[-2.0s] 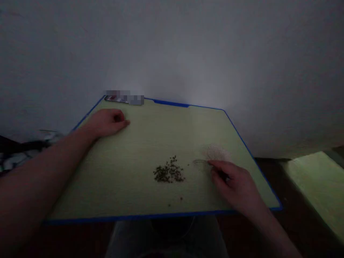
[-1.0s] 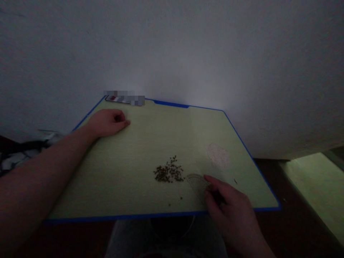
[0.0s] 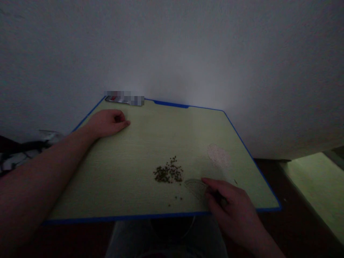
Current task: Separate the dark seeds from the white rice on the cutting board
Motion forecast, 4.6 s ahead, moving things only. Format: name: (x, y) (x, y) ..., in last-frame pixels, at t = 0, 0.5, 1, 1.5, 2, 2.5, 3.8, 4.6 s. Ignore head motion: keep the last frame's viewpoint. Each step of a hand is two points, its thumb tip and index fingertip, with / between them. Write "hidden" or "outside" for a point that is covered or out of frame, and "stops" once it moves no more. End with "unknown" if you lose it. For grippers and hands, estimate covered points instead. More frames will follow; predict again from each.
clear plastic protractor: (197, 188) (192, 190) (185, 188) (202, 179) (198, 176) (203, 180) (193, 183) (200, 173)
right hand: (209, 194)/(198, 182) (207, 194)/(195, 182) (199, 188)/(185, 179) (213, 187)/(206, 175) (209, 183)/(201, 171) (215, 184)/(207, 173) (205, 188)/(196, 176) (210, 178)/(204, 167)

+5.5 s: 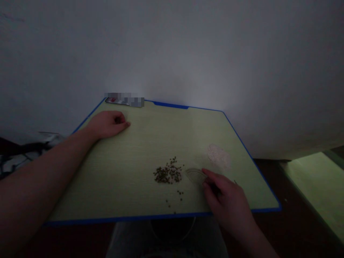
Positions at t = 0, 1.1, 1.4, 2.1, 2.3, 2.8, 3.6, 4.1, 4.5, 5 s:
clear plastic protractor: (197, 177) (203, 161) (193, 159) (158, 127) (161, 143) (189, 158) (195, 181) (198, 174) (202, 165) (200, 169)
right hand: (206, 183)/(200, 172) (210, 168)/(207, 157) (201, 163)/(196, 153) (164, 123)/(158, 125) (173, 142)/(166, 146) (199, 167)/(190, 161) (208, 182)/(197, 177) (209, 177)/(201, 171) (212, 166)/(205, 161) (210, 169)/(204, 164)

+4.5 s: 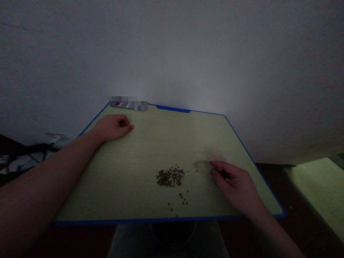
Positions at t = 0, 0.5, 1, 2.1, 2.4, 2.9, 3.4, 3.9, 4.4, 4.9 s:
clear plastic protractor: (204, 168) (202, 172) (196, 166) (199, 175) (200, 171) (203, 174) (206, 184) (188, 189) (178, 193) (183, 209)
right hand: (214, 169)/(208, 164) (212, 172)/(206, 168) (207, 167)/(199, 161) (209, 174)/(201, 170) (211, 171)/(203, 167) (214, 172)/(206, 168) (218, 182)/(209, 178) (200, 188)/(190, 182) (191, 192)/(179, 185) (196, 206)/(183, 201)

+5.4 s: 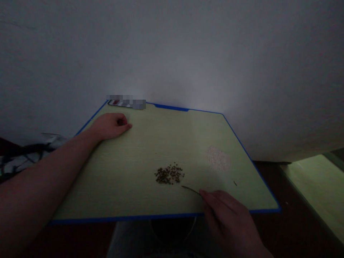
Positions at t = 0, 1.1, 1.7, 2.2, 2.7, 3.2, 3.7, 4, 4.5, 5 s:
clear plastic protractor: (193, 191) (194, 160) (195, 173) (196, 159) (183, 166) (206, 177) (202, 188) (201, 183) (198, 181) (197, 184)
right hand: (209, 204)/(198, 194) (205, 162)/(198, 156) (207, 178)/(199, 171) (207, 161)/(200, 156) (197, 166)/(187, 166) (218, 181)/(209, 177) (214, 188)/(205, 186) (213, 186)/(205, 182) (210, 182)/(202, 178) (209, 185)/(201, 181)

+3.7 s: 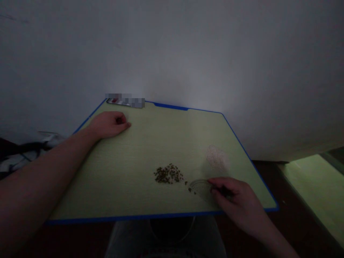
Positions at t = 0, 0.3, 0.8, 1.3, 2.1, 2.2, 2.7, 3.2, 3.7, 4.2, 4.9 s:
clear plastic protractor: (201, 188) (200, 183) (197, 181) (196, 184) (194, 182) (197, 179) (198, 174) (194, 182) (202, 171) (200, 176) (192, 178)
right hand: (213, 188)/(204, 185) (212, 185)/(204, 181) (209, 182)/(201, 178) (208, 184)/(200, 181) (206, 184)/(198, 181) (208, 181)/(201, 177) (209, 177)/(202, 174) (207, 183)/(199, 179) (212, 174)/(207, 170) (209, 177)/(204, 173) (203, 177)/(195, 174)

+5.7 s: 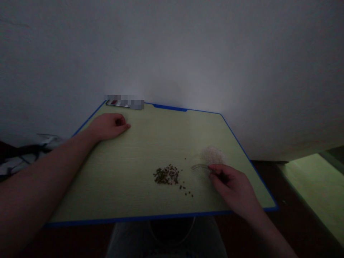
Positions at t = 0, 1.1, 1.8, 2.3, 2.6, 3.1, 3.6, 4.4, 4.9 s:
clear plastic protractor: (202, 171) (195, 150) (182, 170) (187, 164) (194, 154) (168, 144) (182, 154) (200, 181) (204, 191)
right hand: (210, 173)/(206, 169) (204, 153)/(198, 148) (197, 176)/(188, 174) (196, 166)/(190, 162) (202, 156)/(196, 152) (176, 147)/(170, 147) (191, 156)/(183, 155) (218, 193)/(205, 188) (222, 197)/(207, 194)

